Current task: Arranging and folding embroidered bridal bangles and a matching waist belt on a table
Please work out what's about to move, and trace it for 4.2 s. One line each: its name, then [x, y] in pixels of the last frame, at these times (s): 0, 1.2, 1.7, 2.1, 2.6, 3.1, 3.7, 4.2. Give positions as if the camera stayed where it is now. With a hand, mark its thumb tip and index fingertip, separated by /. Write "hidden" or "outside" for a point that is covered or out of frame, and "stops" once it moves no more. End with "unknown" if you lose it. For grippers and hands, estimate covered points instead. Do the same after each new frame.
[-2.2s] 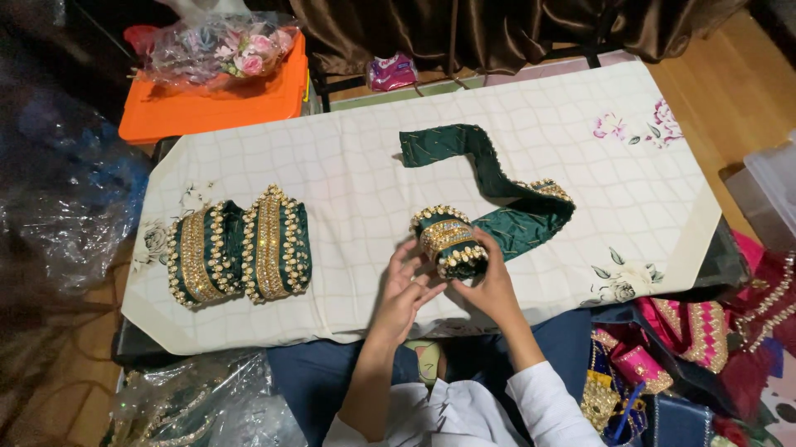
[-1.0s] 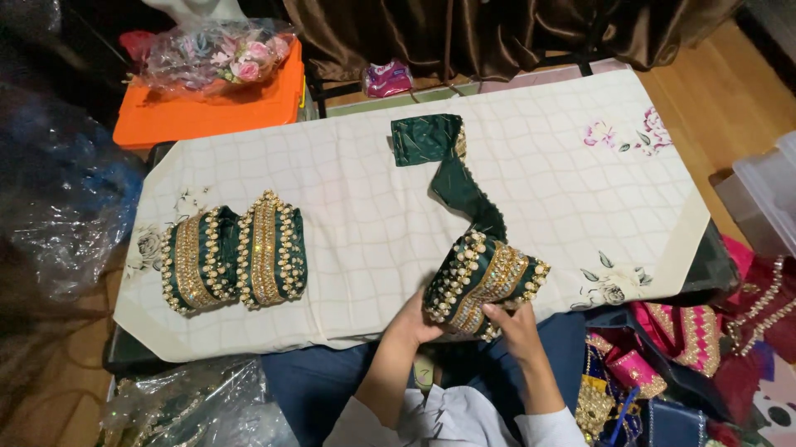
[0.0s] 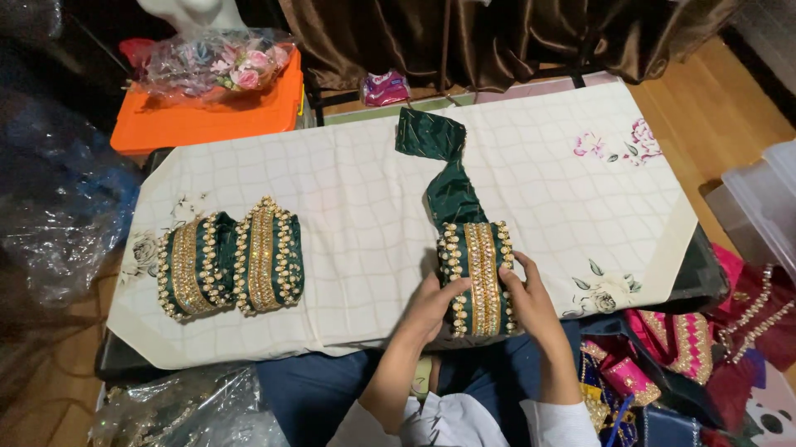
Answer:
green belt with gold beaded trim: [475, 273] [474, 292] [482, 305] [471, 296] [460, 298] [455, 296] [444, 296] [454, 290]
left hand: [481, 279]/[463, 263] [448, 257]/[451, 254] [420, 215]/[438, 195] [425, 262]/[434, 257] [461, 270]/[444, 257] [453, 269]/[432, 252] [442, 259]/[426, 252] [429, 254]/[425, 251]
right hand: [497, 268]/[510, 261] [491, 277]/[497, 259] [501, 292]/[493, 276] [492, 291]/[494, 273] [482, 270]/[490, 242] [480, 279]/[474, 255] [483, 304]/[464, 259] [495, 293]/[462, 259]

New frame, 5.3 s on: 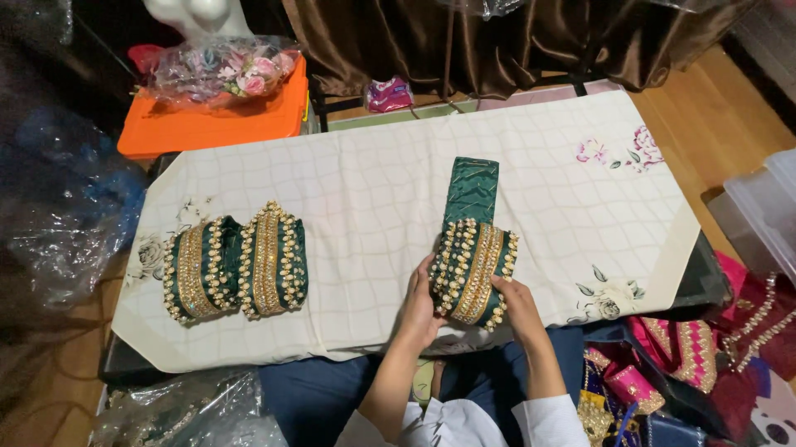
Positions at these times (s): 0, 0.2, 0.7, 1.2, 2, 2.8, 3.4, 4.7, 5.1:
green belt with gold beaded trim: [474, 267] [474, 264] [477, 267] [486, 258] [481, 270] [427, 278] [405, 269] [438, 280] [448, 283]
left hand: [424, 260]/[434, 246] [430, 254]/[437, 250] [453, 278]/[439, 274] [452, 289]/[442, 266] [451, 307]/[447, 281] [373, 274]/[379, 269] [363, 291]/[361, 283] [405, 272]/[406, 270] [429, 261]/[424, 274]
right hand: [491, 274]/[486, 290] [483, 269]/[478, 284] [489, 284]/[488, 294] [493, 299]/[498, 267] [476, 310]/[506, 260] [483, 285]/[493, 261] [454, 325]/[461, 400] [456, 267]/[459, 266] [442, 294]/[478, 242]

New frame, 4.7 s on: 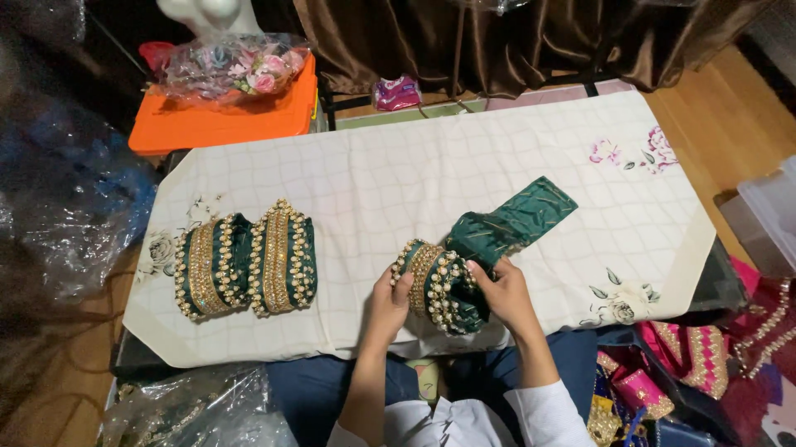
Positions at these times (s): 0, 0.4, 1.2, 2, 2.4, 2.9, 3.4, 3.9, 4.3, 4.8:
green belt with gold beaded trim: [445, 281] [455, 284] [469, 287] [458, 272] [436, 275] [431, 276] [470, 271] [478, 285] [478, 290] [481, 292]
left hand: [412, 272]/[412, 270] [436, 261]/[431, 275] [468, 273]/[429, 259] [451, 288]/[415, 273] [431, 283]/[388, 272] [431, 273]/[392, 272] [415, 282]/[440, 296] [425, 269]/[442, 271] [428, 274]/[441, 280] [429, 281]/[449, 272]
right hand: [463, 268]/[466, 267] [449, 294]/[486, 243] [475, 264]/[494, 245] [482, 258]/[487, 262] [488, 260]/[495, 258] [455, 312]/[448, 261] [467, 309]/[483, 283] [476, 313]/[482, 290] [488, 315]/[488, 283] [494, 308]/[492, 283]

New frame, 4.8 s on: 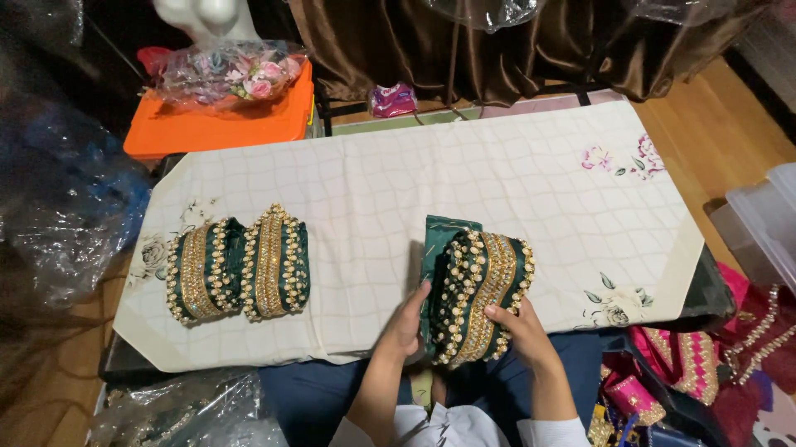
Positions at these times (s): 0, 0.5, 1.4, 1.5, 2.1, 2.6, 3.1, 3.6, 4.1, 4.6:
green belt with gold beaded trim: [479, 296] [473, 294] [441, 280] [447, 280] [453, 277] [449, 281] [448, 272] [446, 277] [443, 276] [447, 268]
left hand: [427, 284]/[447, 276] [429, 273]/[428, 281] [439, 315]/[406, 244] [440, 316]/[417, 253] [450, 315]/[409, 254] [438, 311]/[400, 257] [433, 299]/[400, 251] [433, 311]/[393, 247] [429, 327]/[397, 251] [392, 289]/[395, 250]
right hand: [492, 312]/[490, 287] [480, 301]/[481, 285] [469, 305]/[445, 248] [466, 307]/[458, 244] [503, 269]/[499, 244] [465, 312]/[502, 260] [466, 298]/[492, 242] [472, 308]/[483, 252] [460, 303]/[496, 233] [419, 308]/[422, 273]

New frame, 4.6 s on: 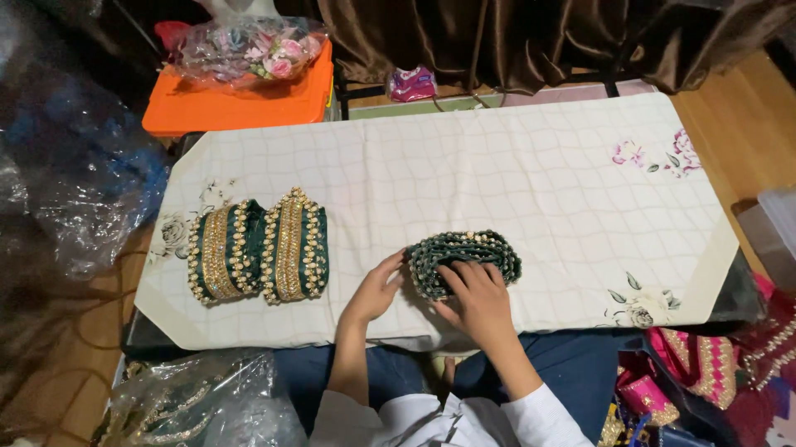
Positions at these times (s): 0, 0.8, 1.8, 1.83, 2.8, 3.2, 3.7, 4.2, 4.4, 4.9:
green belt with gold beaded trim: [463, 262] [464, 253] [436, 229] [434, 229] [358, 233] [348, 234] stops
left hand: [405, 281]/[409, 242] [419, 263]/[414, 251] [432, 259]/[417, 262] [429, 258]/[417, 262] [338, 263]/[330, 280] [331, 262]/[325, 281] [359, 280]/[339, 286] [396, 303]/[362, 292] [430, 310]/[413, 289] [482, 333]/[474, 303]
right hand: [432, 302]/[437, 267] [420, 271]/[442, 265] [465, 255]/[494, 245] [460, 252]/[487, 243] [358, 241]/[389, 215] [340, 237]/[370, 216] [350, 236]/[377, 219] [400, 274]/[414, 244] [443, 285]/[458, 256] [510, 294]/[523, 273]

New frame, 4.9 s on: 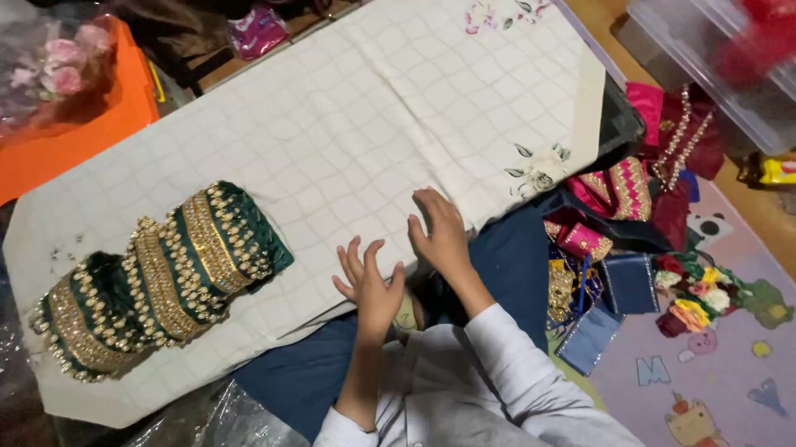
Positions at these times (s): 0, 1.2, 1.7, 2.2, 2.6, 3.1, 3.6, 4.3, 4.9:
pink belt with gold zigzag embroidery: [614, 191] [614, 191] [614, 191] [608, 186] [598, 185] [593, 197] [604, 201] stops
short green embroidered cuff: hidden hidden hidden hidden [731, 167] [731, 167] [731, 167] [725, 189] outside
left hand: [402, 268]/[382, 244] [571, 240]/[584, 202] [579, 251]/[596, 217] [583, 246]/[602, 218] [585, 239]/[597, 212] [587, 239]/[602, 216] [561, 252]/[578, 233] [574, 243]/[593, 219] [646, 264]/[671, 215]
right hand: [410, 220]/[413, 194] [578, 233]/[612, 206] [618, 236]/[657, 221] [620, 212]/[652, 209] [606, 206]/[641, 223] [566, 239]/[590, 241] [615, 207]/[616, 202] [641, 237]/[656, 222] [732, 249]/[716, 244]

